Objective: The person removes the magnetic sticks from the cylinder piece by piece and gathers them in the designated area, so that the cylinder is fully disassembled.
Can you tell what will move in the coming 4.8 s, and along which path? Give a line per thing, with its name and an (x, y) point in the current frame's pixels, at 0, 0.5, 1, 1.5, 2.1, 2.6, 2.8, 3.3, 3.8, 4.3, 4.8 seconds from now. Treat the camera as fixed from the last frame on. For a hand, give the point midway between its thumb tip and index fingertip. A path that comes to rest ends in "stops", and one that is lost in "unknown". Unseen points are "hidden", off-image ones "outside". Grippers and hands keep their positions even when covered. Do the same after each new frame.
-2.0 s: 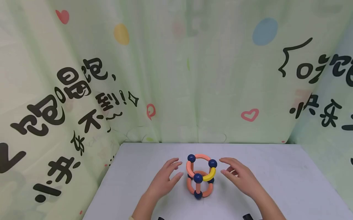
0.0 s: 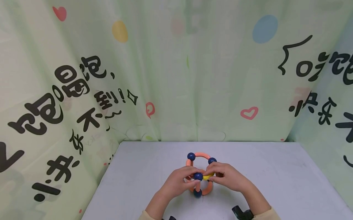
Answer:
dark blue magnetic ball: (212, 161) (212, 161) (212, 161) (212, 161) (212, 161) (212, 161) (212, 161) (212, 161) (212, 163) (211, 167) (209, 171)
left hand: (206, 175) (205, 175) (206, 175) (205, 174) (202, 172) (195, 178) (202, 185) (204, 191) (202, 191) (196, 187) (194, 182)
right hand: (210, 176) (212, 172) (217, 159) (214, 160) (213, 160) (214, 159) (215, 156) (213, 154) (213, 156) (214, 159) (213, 162)

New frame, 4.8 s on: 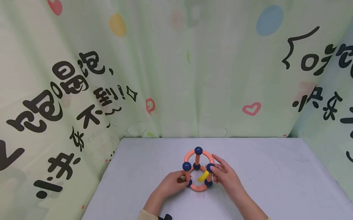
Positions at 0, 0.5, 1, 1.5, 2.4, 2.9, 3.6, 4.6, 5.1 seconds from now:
yellow curved magnetic stick: (204, 176) (200, 176) (201, 176) (201, 176) (197, 175) stops
left hand: (195, 179) (193, 176) (193, 175) (194, 174) (190, 171) (197, 175) (206, 172) stops
right hand: (214, 159) (213, 161) (216, 152) (208, 148) stops

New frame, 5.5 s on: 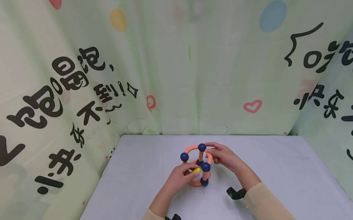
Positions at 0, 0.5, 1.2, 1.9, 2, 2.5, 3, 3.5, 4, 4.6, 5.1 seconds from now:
yellow curved magnetic stick: (196, 171) (190, 173) (172, 169) (170, 167) stops
left hand: (204, 168) (198, 169) (181, 168) (178, 165) (178, 165) (178, 165) (178, 165) (180, 160) (189, 153) stops

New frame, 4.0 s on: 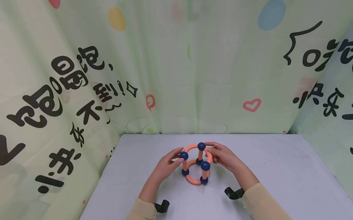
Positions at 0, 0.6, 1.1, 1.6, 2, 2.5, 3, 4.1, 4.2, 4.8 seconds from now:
left hand: (188, 152) (190, 153) (190, 150) (190, 150) (192, 157) (208, 163) stops

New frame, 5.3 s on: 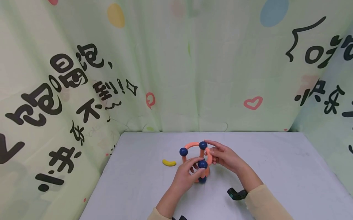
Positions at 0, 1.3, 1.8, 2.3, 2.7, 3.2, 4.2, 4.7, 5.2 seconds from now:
dark blue magnetic ball: (202, 164) (203, 164) (199, 164) (185, 168) (174, 161) (169, 157) (169, 158) hidden hidden
left hand: (209, 162) (209, 162) (205, 162) (191, 164) (180, 159) (175, 154) (171, 150) (188, 149) (189, 149)

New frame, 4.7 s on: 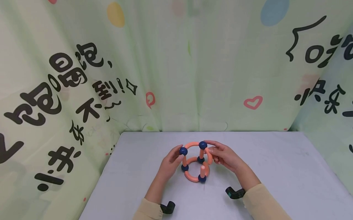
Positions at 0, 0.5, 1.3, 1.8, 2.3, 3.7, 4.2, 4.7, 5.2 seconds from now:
pink straight magnetic stick: (202, 172) (202, 172) (202, 172) (202, 172) (203, 172) (202, 172) (211, 168) (225, 160) (229, 155)
right hand: (210, 145) (213, 146) (216, 159) (212, 165) (207, 169) (204, 170) (213, 166) (228, 157) (232, 153)

